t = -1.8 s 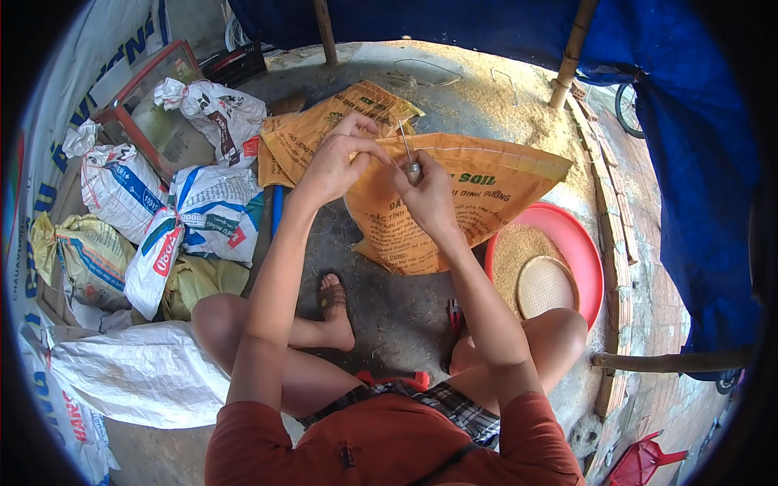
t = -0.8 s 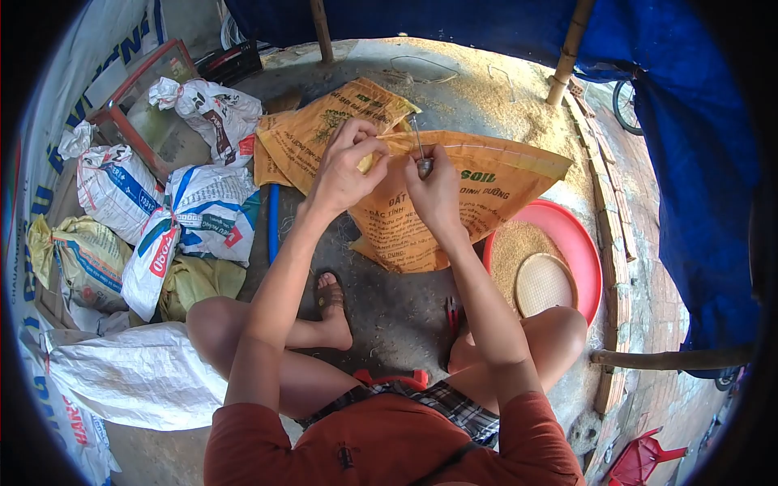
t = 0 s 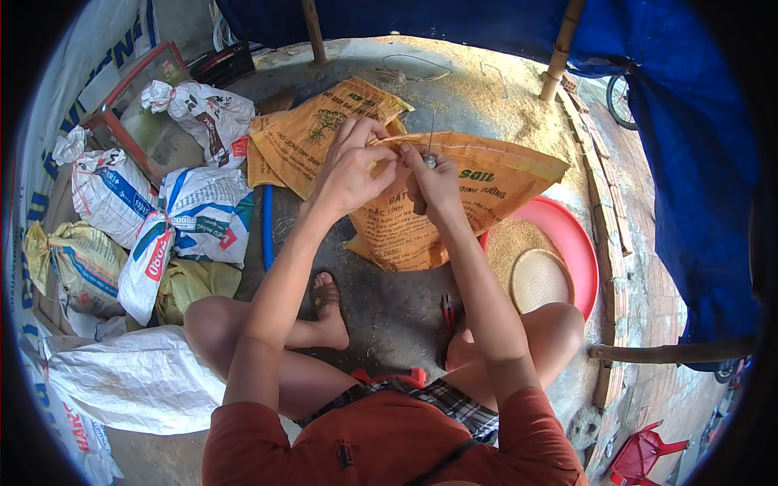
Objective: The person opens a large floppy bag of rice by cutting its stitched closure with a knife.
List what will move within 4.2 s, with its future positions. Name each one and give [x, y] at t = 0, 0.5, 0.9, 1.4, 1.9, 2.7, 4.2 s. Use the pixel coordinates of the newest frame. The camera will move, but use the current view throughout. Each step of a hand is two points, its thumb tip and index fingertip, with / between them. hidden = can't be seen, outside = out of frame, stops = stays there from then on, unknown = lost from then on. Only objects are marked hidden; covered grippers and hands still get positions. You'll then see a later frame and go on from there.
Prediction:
orange NEW SOIL woven sack: [445, 196] [446, 196] [442, 195] [438, 194] [430, 197] stops
thin-bladed knife with wooden handle: [429, 160] [430, 160] [427, 160] [392, 176] [454, 149] [462, 146] [463, 143]
left hand: [390, 166]/[390, 158] [392, 161]/[388, 153] [385, 164]/[379, 158] [366, 165]/[360, 160] [360, 142]/[359, 129] [334, 132]/[320, 141] [352, 146]/[344, 146]
right hand: [403, 149]/[401, 157] [405, 150]/[400, 157] [402, 150]/[402, 158] [377, 168]/[385, 166] [415, 141]/[413, 152] [450, 140]/[449, 123] [447, 137]/[449, 133]

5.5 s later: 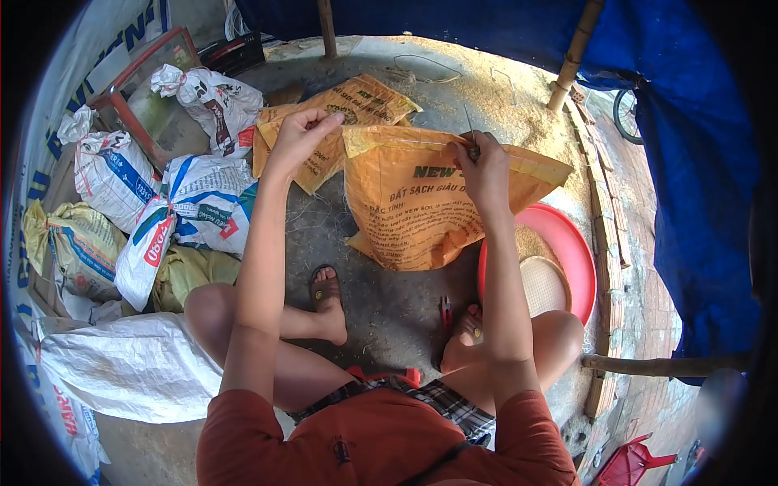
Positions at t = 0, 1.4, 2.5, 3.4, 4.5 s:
thin-bladed knife with wooden handle: [474, 151] [472, 149] [416, 168] [379, 177] [392, 176]
left hand: [339, 118]/[338, 126] [389, 151]/[376, 154] [353, 137]/[353, 120] [349, 140]/[355, 131] [375, 142]/[377, 132]
right hand: [456, 147]/[461, 141] [460, 147]/[465, 144] [393, 170]/[410, 160] [375, 177]/[363, 172] [388, 176]/[382, 191]

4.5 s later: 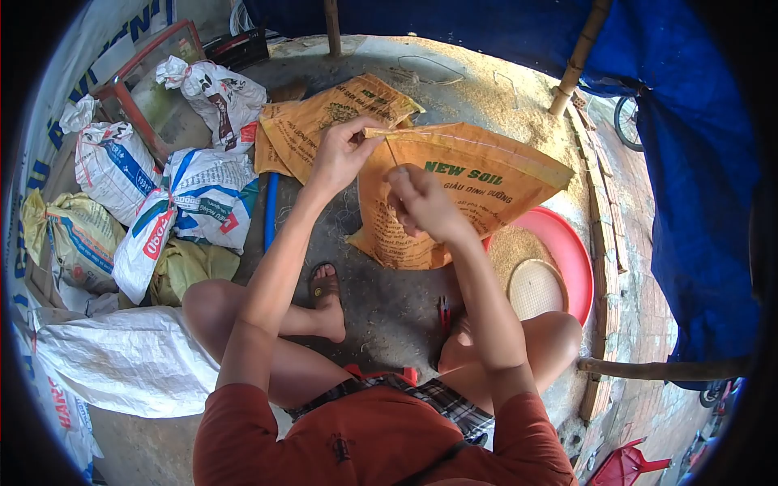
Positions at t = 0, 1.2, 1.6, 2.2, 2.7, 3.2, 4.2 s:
left hand: [382, 139]/[384, 130] [376, 137]/[383, 127] [383, 137]/[388, 127] [389, 171]/[403, 144] [367, 138]/[371, 137] [362, 137]/[362, 132] [355, 136]/[361, 133]
right hand: [394, 174]/[387, 188] [394, 169]/[385, 183] [384, 170]/[381, 180] [389, 187]/[396, 174] [384, 187]/[390, 178] [387, 186]/[396, 181] [395, 183]/[399, 171]

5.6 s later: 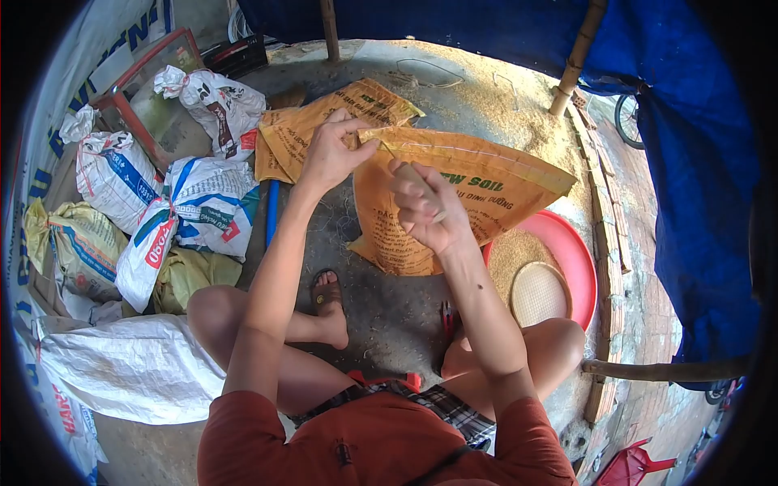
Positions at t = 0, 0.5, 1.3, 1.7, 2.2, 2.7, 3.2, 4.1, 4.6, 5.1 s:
thin-bladed knife with wooden handle: [401, 168] [404, 159] [389, 180] [389, 188] [405, 192] [425, 193] [417, 174] [420, 172] stops
left hand: [376, 144]/[369, 128] [378, 142]/[374, 128] [378, 142]/[374, 129] [385, 139]/[371, 127] [375, 133]/[371, 132] [363, 135]/[361, 124] [365, 155]/[367, 148] [372, 163]/[376, 145] [381, 162]/[379, 150] [384, 171]/[379, 161]
right hand: [400, 173]/[382, 181] [401, 174]/[386, 176] [396, 171]/[380, 176] [380, 192]/[387, 183] [402, 195]/[397, 201] [424, 200]/[423, 201] [402, 180]/[414, 172] [400, 165]/[398, 169] [395, 167]/[393, 172] [399, 162]/[395, 164]

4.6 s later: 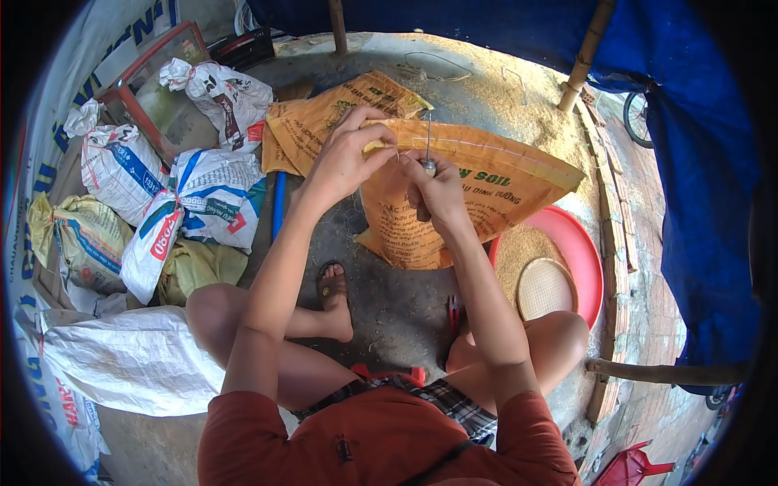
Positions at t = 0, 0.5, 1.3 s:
left hand: [390, 153]/[388, 141] [393, 162]/[388, 152] [382, 159]/[375, 153]

